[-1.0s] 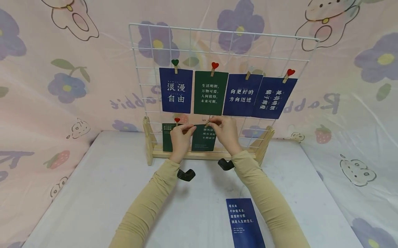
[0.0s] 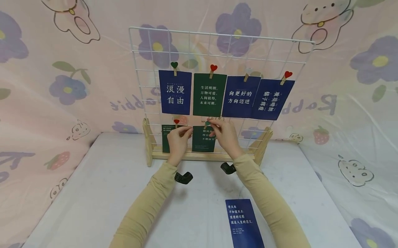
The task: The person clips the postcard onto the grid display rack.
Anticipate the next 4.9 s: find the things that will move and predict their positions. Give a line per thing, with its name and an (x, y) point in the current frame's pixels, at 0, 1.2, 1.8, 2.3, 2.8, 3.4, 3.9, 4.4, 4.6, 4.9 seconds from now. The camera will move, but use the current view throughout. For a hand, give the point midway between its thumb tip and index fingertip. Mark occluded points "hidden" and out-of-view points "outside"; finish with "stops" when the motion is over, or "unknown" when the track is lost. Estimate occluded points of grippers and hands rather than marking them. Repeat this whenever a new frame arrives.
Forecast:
left hand: (194, 128) (196, 151) (210, 174) (217, 191) (225, 198) (228, 203) (229, 205) (229, 205) (229, 204) (226, 201)
right hand: (211, 122) (232, 148) (255, 165) (268, 179) (278, 190) (285, 198) (286, 200) (286, 201) (288, 202) (290, 206)

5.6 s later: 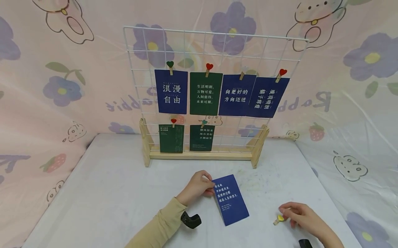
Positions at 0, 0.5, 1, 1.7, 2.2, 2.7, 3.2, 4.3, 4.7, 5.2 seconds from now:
blue postcard with white text: (231, 200) (224, 195) (224, 195) (222, 193) (218, 189) (215, 184) (215, 178) (216, 173) (216, 172) (220, 165)
yellow heart wooden clip: (279, 220) (277, 221) (275, 217) (270, 203) (267, 197) (262, 187) (254, 177) (246, 167) (245, 164) (242, 155)
left hand: (215, 184) (209, 180) (209, 179) (206, 177) (203, 175) (202, 170) (203, 163) (207, 158) (208, 156) (213, 150)
right hand: (283, 211) (279, 216) (278, 214) (275, 203) (272, 196) (268, 186) (259, 177) (250, 167) (247, 162) (245, 154)

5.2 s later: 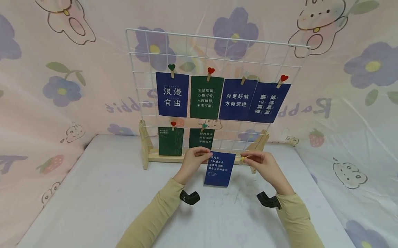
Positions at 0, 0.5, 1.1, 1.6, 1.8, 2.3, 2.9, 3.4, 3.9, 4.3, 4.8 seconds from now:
blue postcard with white text: (220, 169) (222, 165) (223, 158) (224, 152) (224, 150) (224, 147) stops
yellow heart wooden clip: (242, 160) (240, 151) (237, 145) (235, 139) (236, 137) (238, 132) (238, 130) (236, 130) (235, 130) (231, 130) (231, 130)
left hand: (213, 154) (217, 149) (218, 143) (218, 139) (218, 138) (219, 135) (220, 134) (222, 132) stops
right hand: (244, 159) (244, 149) (241, 142) (239, 136) (240, 134) (241, 131) (241, 128) (240, 127) (239, 127) (236, 127) (235, 126)

